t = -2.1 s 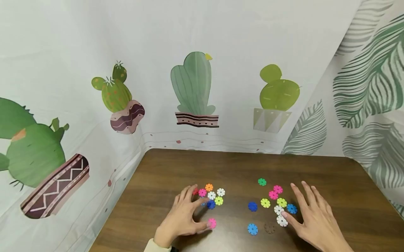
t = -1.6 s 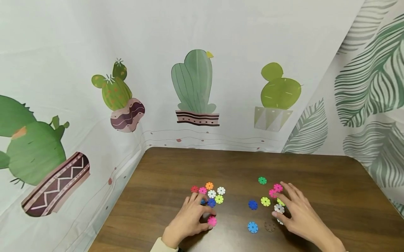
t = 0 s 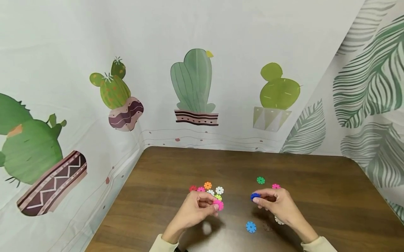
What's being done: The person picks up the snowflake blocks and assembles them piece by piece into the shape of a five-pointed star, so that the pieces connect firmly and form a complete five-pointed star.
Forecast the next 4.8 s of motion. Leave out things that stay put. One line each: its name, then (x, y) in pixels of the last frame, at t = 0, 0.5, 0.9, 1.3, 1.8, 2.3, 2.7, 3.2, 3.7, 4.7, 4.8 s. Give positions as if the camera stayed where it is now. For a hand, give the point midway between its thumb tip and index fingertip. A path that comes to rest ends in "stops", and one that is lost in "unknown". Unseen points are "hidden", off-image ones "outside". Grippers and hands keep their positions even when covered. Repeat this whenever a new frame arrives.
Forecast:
pink snowflake block: (218, 205) (224, 200) (231, 198) (237, 201) (239, 203) (242, 204) (240, 201) (241, 200) (240, 198) (237, 193) (237, 195)
left hand: (221, 208) (224, 203) (232, 200) (236, 202) (239, 204) (242, 206) (240, 203) (241, 202) (240, 201) (238, 197) (238, 198)
right hand: (254, 200) (255, 198) (253, 199) (250, 202) (249, 206) (250, 209) (251, 203) (252, 198) (251, 199) stops

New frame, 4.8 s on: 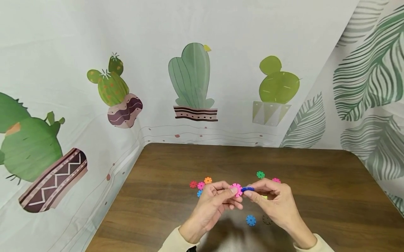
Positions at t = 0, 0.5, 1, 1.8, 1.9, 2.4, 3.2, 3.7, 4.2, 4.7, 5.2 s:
dark blue snowflake block: (248, 189) (248, 192) (245, 187) (235, 177) (234, 177) (236, 177) (236, 173) (239, 176) (239, 177) (244, 184) (246, 188)
lime green snowflake block: (264, 197) (264, 197) (264, 197) (262, 194) (263, 194) (267, 196) (256, 181) (250, 187) (250, 186) (248, 191) (247, 195)
left hand: (237, 193) (240, 197) (239, 190) (233, 188) (233, 188) (235, 187) (235, 184) (239, 188) (239, 191) (241, 197) (241, 199)
right hand: (248, 194) (249, 199) (256, 186) (260, 197) (262, 198) (268, 198) (259, 183) (251, 190) (251, 190) (250, 195) (251, 199)

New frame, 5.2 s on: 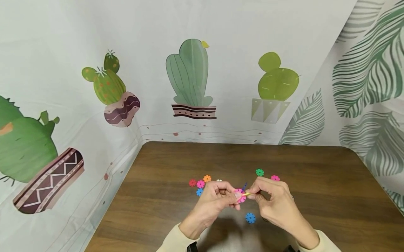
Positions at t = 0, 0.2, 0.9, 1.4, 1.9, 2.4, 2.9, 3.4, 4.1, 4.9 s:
pink snowflake block: (240, 195) (239, 194) (191, 205) (183, 207) stops
dark blue snowflake block: (245, 187) (244, 186) (195, 199) (187, 200) stops
lime green snowflake block: (247, 194) (246, 193) (198, 204) (190, 205) stops
dark blue snowflake block: hidden hidden (210, 195) (210, 195) (210, 195) (210, 194) (210, 194) (212, 197) (222, 183) (240, 187)
lime green snowflake block: hidden hidden (279, 191) (279, 191) (277, 191) (278, 191) (279, 191) (278, 188) (270, 178) (257, 185)
left hand: (240, 198) (240, 197) (191, 207) (183, 200) (209, 193) (211, 196) (210, 196) (213, 199) (225, 186) (239, 188)
right hand: (250, 198) (248, 197) (279, 187) (281, 189) (279, 191) (279, 192) (279, 191) (279, 189) (272, 180) (260, 189)

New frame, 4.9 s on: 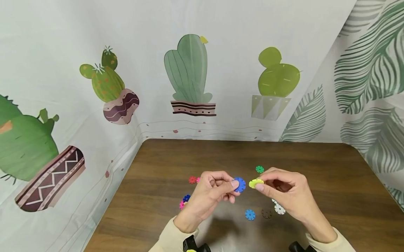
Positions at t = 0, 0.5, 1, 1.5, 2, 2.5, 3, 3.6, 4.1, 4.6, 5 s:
dark blue snowflake block: (239, 185) (244, 186) (245, 188) (245, 190) (241, 188) (229, 177) (231, 178) (230, 178) (232, 180) (239, 188) (238, 188)
lime green snowflake block: (256, 183) (256, 185) (258, 187) (254, 190) (250, 185) (235, 171) (236, 171) (236, 171) (238, 173) (245, 180) (244, 180)
white snowflake block: (277, 198) (277, 198) (277, 198) (277, 198) (277, 198) (277, 198) (275, 197) (271, 201) (260, 187) (253, 187) (251, 187)
left hand: (238, 186) (245, 188) (245, 191) (245, 193) (243, 190) (230, 179) (231, 180) (231, 180) (233, 182) (240, 189) (239, 190)
right hand: (259, 187) (259, 191) (260, 194) (257, 197) (266, 178) (279, 189) (276, 198) (274, 200) (261, 189) (255, 191) (253, 192)

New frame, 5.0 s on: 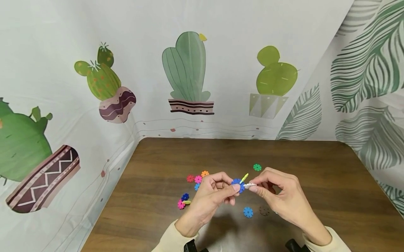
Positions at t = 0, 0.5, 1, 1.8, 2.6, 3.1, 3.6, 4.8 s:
dark blue snowflake block: (238, 186) (242, 190) (240, 186) (282, 181) (275, 194) stops
lime green snowflake block: (244, 178) (248, 182) (245, 178) (288, 177) (281, 190) (278, 191) stops
white snowflake block: (250, 185) (250, 189) (249, 185) (290, 181) (283, 195) stops
light blue snowflake block: (197, 187) (197, 187) (197, 187) (197, 187) (197, 187) (199, 186) (199, 186) (217, 182)
light blue snowflake block: (285, 192) (285, 192) (285, 192) (285, 192) (286, 192) (287, 192) (289, 193) (291, 180)
left hand: (239, 188) (242, 193) (242, 191) (214, 181) (202, 189) (199, 188) (200, 188) (215, 184)
right hand: (252, 190) (254, 192) (250, 190) (290, 184) (285, 198) (291, 194) (289, 194) (290, 181)

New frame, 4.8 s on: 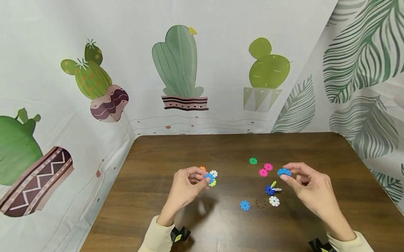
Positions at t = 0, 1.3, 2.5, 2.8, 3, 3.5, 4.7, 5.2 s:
light blue snowflake block: (209, 178) (234, 191) (240, 186) (233, 181) (225, 177) (220, 175) (223, 174) (231, 182)
light blue snowflake block: (284, 173) (248, 191) (249, 186) (243, 181) (236, 177) (226, 168) (229, 166) (239, 175)
white snowflake block: (274, 201) (274, 201) (274, 201) (274, 201) (274, 201) (274, 200) (262, 182) (247, 184)
left hand: (210, 179) (234, 192) (243, 190) (236, 182) (229, 178) (220, 175) (222, 176) (231, 182)
right hand: (284, 174) (248, 196) (249, 189) (266, 191) (275, 200) (274, 203) (262, 186) (247, 189)

